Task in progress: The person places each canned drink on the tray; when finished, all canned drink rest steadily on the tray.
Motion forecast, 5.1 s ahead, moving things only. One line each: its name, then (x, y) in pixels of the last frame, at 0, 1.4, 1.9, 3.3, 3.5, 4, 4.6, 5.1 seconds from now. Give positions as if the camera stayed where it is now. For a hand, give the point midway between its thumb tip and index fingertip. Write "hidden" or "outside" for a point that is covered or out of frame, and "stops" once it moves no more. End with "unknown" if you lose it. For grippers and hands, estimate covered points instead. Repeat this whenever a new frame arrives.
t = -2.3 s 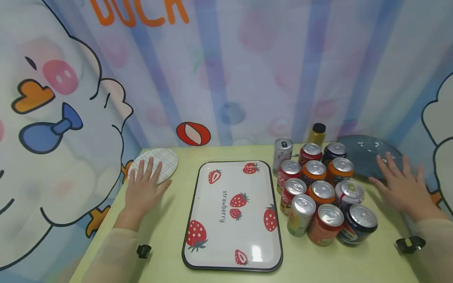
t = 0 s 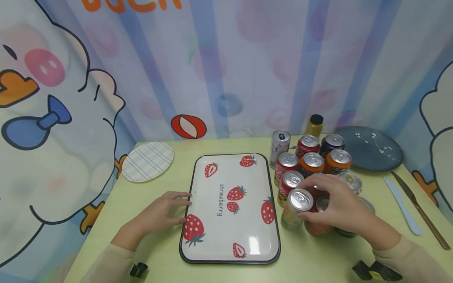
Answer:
slim yellow-green can: (297, 209) (215, 162) (211, 158) stops
red cola can: (319, 226) (319, 226) (319, 226) (319, 226) (319, 226) (322, 215) (324, 217) (302, 218)
right hand: (291, 197) (213, 151) (208, 148) (272, 185) (289, 190) (317, 201) (319, 209) (298, 210)

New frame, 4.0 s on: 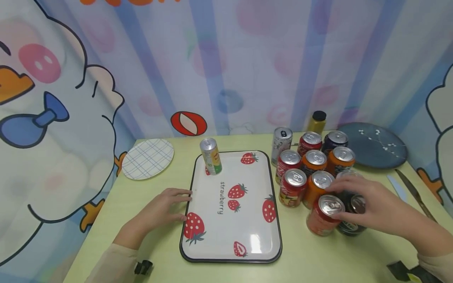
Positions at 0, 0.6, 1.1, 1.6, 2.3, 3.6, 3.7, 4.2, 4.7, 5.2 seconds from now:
red cola can: (326, 215) (328, 217) (305, 218) (258, 189) (235, 162) (233, 159) stops
right hand: (319, 200) (321, 208) (300, 209) (255, 182) (232, 154) (245, 171) (252, 175) (299, 189) (341, 201) (351, 206)

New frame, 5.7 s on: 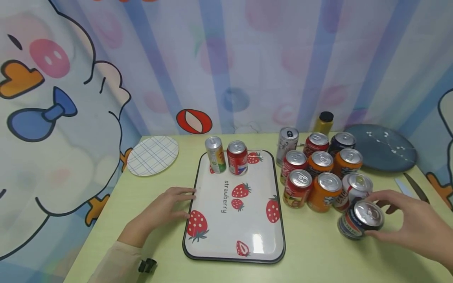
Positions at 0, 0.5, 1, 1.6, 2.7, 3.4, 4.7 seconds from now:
dark blue Pepsi can: (360, 220) (321, 220) (277, 184) (264, 163) (260, 159) stops
red and yellow cola can: (297, 189) (297, 189) (297, 189) (297, 189) (297, 189) (299, 191) (261, 185)
right hand: (353, 212) (317, 210) (276, 175) (260, 155) (262, 155) (293, 178) (257, 177)

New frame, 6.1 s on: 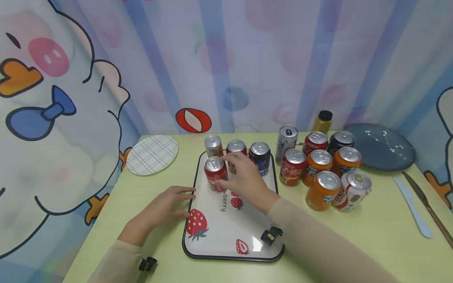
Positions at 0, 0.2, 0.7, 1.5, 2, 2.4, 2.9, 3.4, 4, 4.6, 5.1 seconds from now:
orange Fanta can: (323, 190) (323, 190) (323, 190) (323, 189) (323, 190) (314, 188) (268, 195) (223, 197) (214, 195) stops
right hand: (219, 168) (233, 174) (277, 176) (321, 184) (318, 184) (309, 183) (265, 188) (223, 189) (214, 187) (237, 189) (296, 194)

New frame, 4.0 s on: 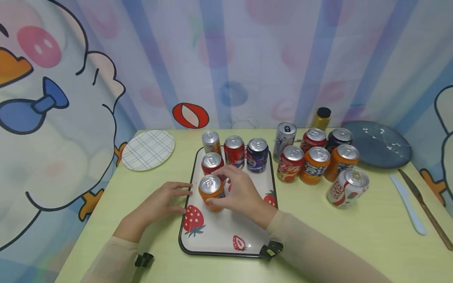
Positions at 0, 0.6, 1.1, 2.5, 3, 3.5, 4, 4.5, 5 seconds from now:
white cola can with red lettering: (348, 188) (348, 188) (348, 188) (347, 191) (308, 203) (252, 210) (216, 221) (211, 223) (211, 225)
right hand: (211, 184) (234, 186) (294, 192) (338, 182) (301, 193) (250, 203) (215, 213) (211, 215) (249, 186)

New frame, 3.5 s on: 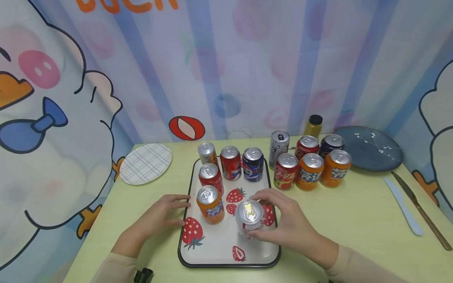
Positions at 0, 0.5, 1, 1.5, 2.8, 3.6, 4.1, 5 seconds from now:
white cola can with red lettering: (249, 218) (214, 231) (210, 233) stops
red Coca-Cola can: (286, 171) (286, 171) (286, 171) (286, 171) (286, 171) (238, 183) (233, 183) (233, 183)
right hand: (247, 210) (212, 222) (209, 225) (246, 194) (280, 166) (235, 175) (230, 174) (280, 164)

